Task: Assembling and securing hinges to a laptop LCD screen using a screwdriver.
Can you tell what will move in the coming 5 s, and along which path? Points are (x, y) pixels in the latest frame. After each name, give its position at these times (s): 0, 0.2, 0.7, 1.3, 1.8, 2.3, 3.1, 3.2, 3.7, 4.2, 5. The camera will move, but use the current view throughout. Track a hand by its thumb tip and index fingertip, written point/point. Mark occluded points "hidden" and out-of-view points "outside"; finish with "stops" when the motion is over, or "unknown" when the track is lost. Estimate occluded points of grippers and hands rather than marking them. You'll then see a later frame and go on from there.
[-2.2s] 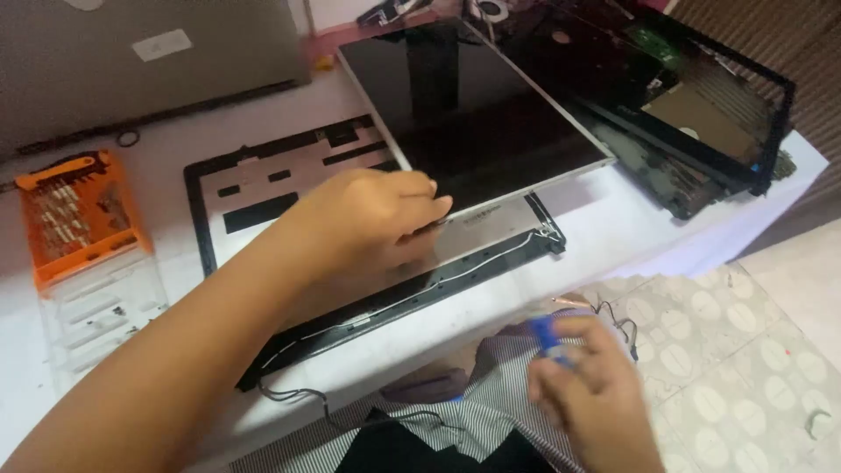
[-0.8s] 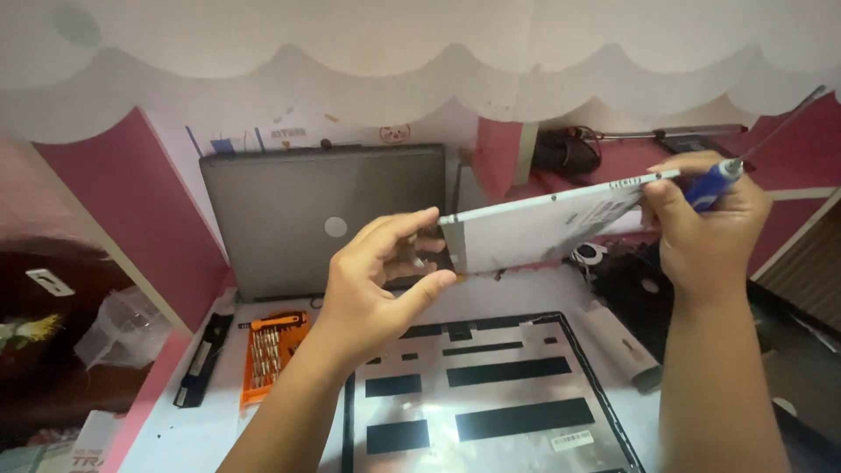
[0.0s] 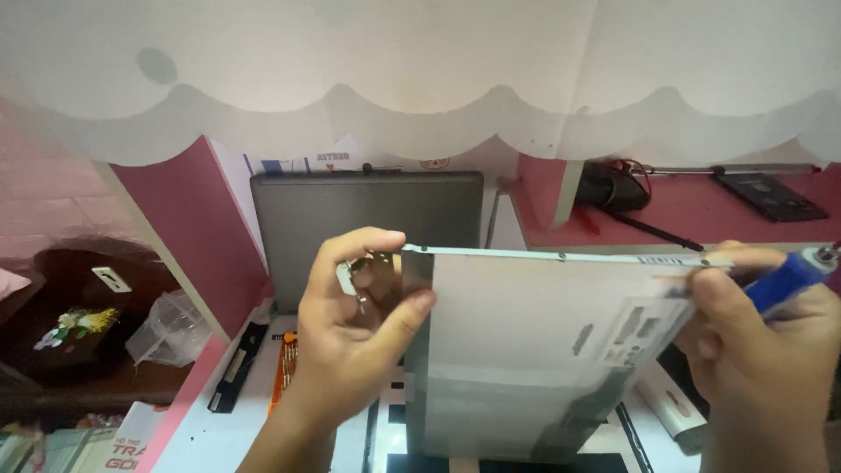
laptop LCD panel with hinge: (532, 355) (516, 347) (508, 343) (515, 348) (508, 333) (510, 335) (508, 341) (510, 344) (518, 362) (505, 364) (510, 356)
blue-handled screwdriver: (802, 272) (742, 266) (729, 279) (749, 290) (703, 256) (711, 260) (710, 231) (719, 241) (660, 48) (411, 31) (411, 40)
left hand: (424, 297)/(400, 246) (414, 276)/(389, 230) (410, 278)/(381, 236) (411, 282)/(387, 238) (418, 258)/(415, 234) (416, 269)/(359, 182) (412, 281)/(379, 229) (415, 282)/(382, 230) (418, 275)/(392, 234) (418, 287)/(397, 246) (408, 279)/(394, 242)
right hand: (695, 271)/(703, 270) (658, 265)/(655, 250) (647, 267)/(670, 217) (657, 284)/(677, 232) (633, 261)/(629, 248) (637, 272)/(636, 259) (739, 280)/(744, 246) (759, 282)/(755, 244) outside outside outside

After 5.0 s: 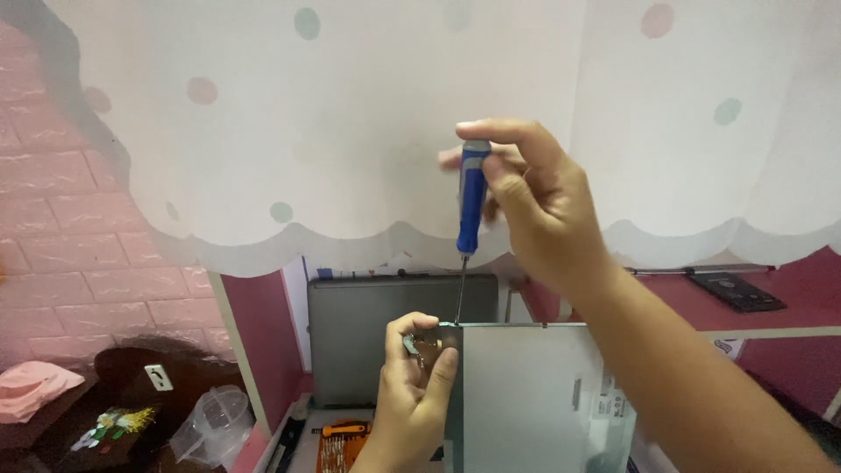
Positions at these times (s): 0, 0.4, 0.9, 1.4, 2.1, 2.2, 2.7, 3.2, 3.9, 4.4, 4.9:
laptop LCD panel with hinge: (532, 410) (533, 411) (534, 416) (536, 421) (527, 433) (526, 431) (528, 437) (520, 437) (522, 439) (519, 438) (531, 433)
blue-handled screwdriver: (469, 217) (470, 212) (453, 215) (467, 216) (448, 228) (449, 228) (447, 234) (443, 237) (445, 234) (443, 230) (688, 204)
left hand: (452, 351)/(439, 324) (451, 351)/(438, 328) (451, 354)/(438, 332) (452, 357)/(439, 334) (451, 359)/(437, 331) (449, 359)/(435, 332) (449, 358)/(432, 338) (445, 357)/(443, 331) (447, 357)/(443, 333) (444, 356)/(441, 334) (456, 368)/(441, 312)
right hand: (487, 161)/(460, 134) (467, 156)/(471, 136) (429, 163)/(451, 144) (465, 155)/(477, 139) (439, 169)/(440, 165) (442, 172)/(436, 171) (439, 190)/(439, 181) (427, 202)/(430, 201) (417, 181)/(454, 193) (420, 179)/(461, 194) (707, 197)/(721, 178)

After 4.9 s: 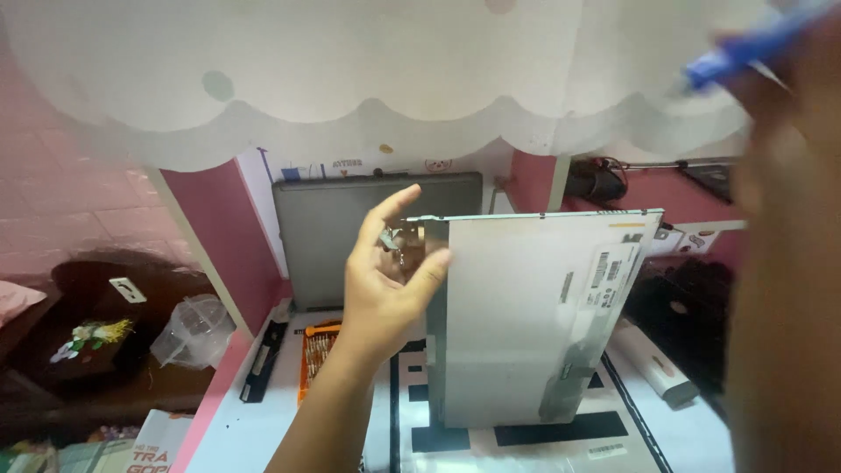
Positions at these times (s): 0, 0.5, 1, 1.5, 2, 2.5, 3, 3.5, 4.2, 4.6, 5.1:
laptop LCD panel with hinge: (526, 319) (510, 310) (490, 290) (545, 358) (535, 364) (525, 381) (524, 360) (521, 353) (530, 366) (534, 362) (529, 386)
blue-handled screwdriver: (729, 59) (618, 352) (586, 368) hidden hidden hidden hidden hidden hidden hidden hidden
left hand: (447, 258)/(428, 198) (476, 320)/(474, 313) (460, 329)/(450, 339) (509, 369)/(554, 364) (468, 367)/(440, 296) (417, 334)/(390, 321) (413, 345)/(409, 361) (398, 338)/(397, 358) (404, 343)/(395, 366) (419, 350)/(417, 360) (436, 370)/(435, 382)
right hand: (756, 47)/(779, 19) (626, 365)/(647, 355) (605, 377)/(605, 357) (748, 359)/(628, 367) (650, 374)/(625, 352) (635, 378)/(617, 367) (680, 352)/(626, 343) (720, 436)/(660, 415) (738, 439)/(688, 423) (736, 442)/(704, 430) (709, 462)/(687, 459)

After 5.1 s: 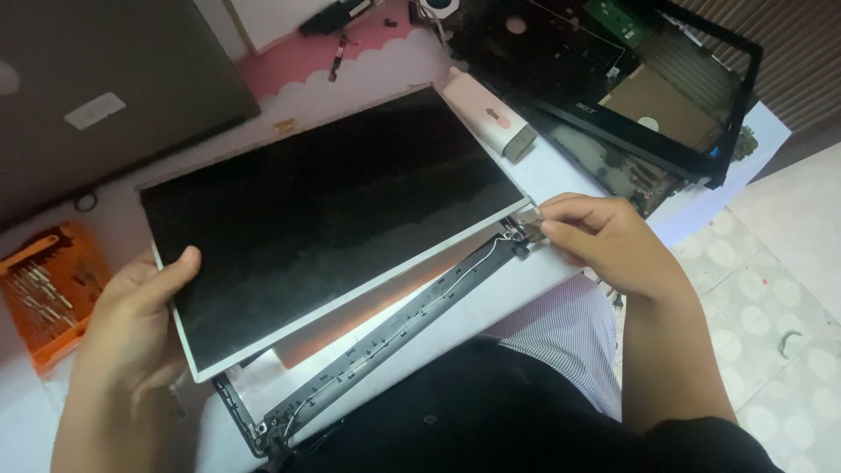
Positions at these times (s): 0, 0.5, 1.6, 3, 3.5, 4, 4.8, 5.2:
laptop LCD panel with hinge: (335, 223) (328, 229) (328, 204) (267, 230) (251, 239) (251, 266) (239, 276) (255, 256)
left hand: (199, 256)/(213, 269) (193, 260)/(184, 276) (123, 228)/(165, 247) (49, 276)/(37, 266) unknown
right hand: (546, 225)/(526, 228) (536, 223)/(522, 235) (581, 249)/(555, 243) (562, 172)/(605, 84) (584, 114)/(608, 74) (610, 176)/(667, 100) (587, 217)/(613, 157) (570, 185)/(605, 116)

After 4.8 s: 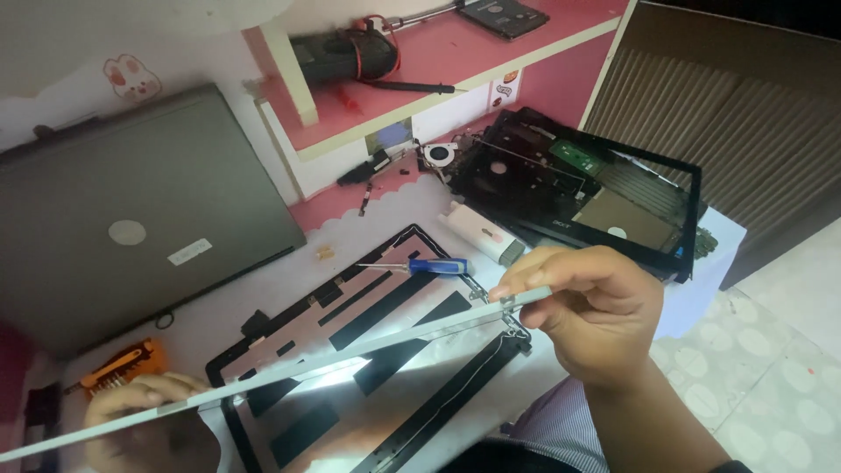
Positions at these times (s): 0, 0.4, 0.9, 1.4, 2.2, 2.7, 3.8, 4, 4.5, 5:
laptop LCD panel with hinge: (302, 372) (313, 357) (303, 285) (340, 298) (349, 313) (336, 293) (315, 367) (326, 365) stops
left hand: (138, 430)/(167, 396) (162, 390)/(168, 372) (152, 339)/(175, 338) (187, 341)/(209, 347) (211, 323)/(231, 318) (190, 339)/(221, 313) (296, 423)/(313, 406) (304, 417)/(319, 404) (322, 418)/(330, 410) (331, 421)/(333, 418)
right hand: (524, 318)/(535, 281) (521, 297)/(536, 253) (486, 264)/(458, 231) (519, 299)/(480, 238) (520, 313)/(485, 235) (498, 290)/(481, 231) (443, 337)/(449, 314) (470, 340)/(504, 265) (514, 279)/(489, 271) (444, 292)/(444, 265)

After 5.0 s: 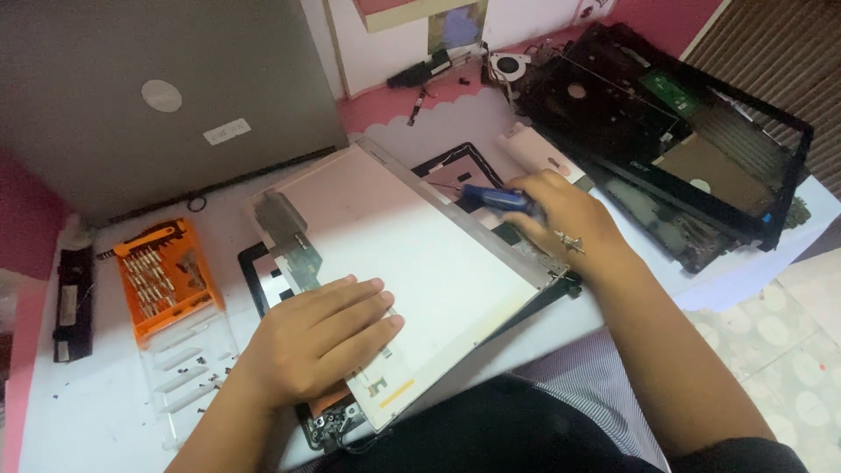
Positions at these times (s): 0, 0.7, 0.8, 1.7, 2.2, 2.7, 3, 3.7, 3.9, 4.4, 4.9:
laptop LCD panel with hinge: (392, 273) (406, 267) (407, 268) (401, 268) (456, 247) (404, 201) (399, 255) (413, 290) stops
blue-handled screwdriver: (489, 197) (651, 267) (660, 274) (577, 228) hidden hidden hidden hidden hidden hidden hidden
left hand: (387, 325)/(392, 322) (419, 335)/(431, 321) (418, 336)/(433, 319) (355, 310)/(367, 301) (324, 284)/(210, 225) (262, 287)/(238, 255) (269, 332)/(250, 312) (296, 358)/(279, 340) (303, 357)/(284, 339) (302, 359)/(281, 341) (307, 365)/(284, 347)
right hand: (505, 218)/(506, 190) (677, 285)/(673, 276) (687, 292)/(673, 285) (592, 242)/(631, 185) (599, 208)/(608, 169) (578, 186)/(567, 192) (528, 216)/(522, 236) (522, 240)/(538, 219) (524, 240)/(536, 220) (530, 233)/(534, 219) (535, 227)/(531, 216)

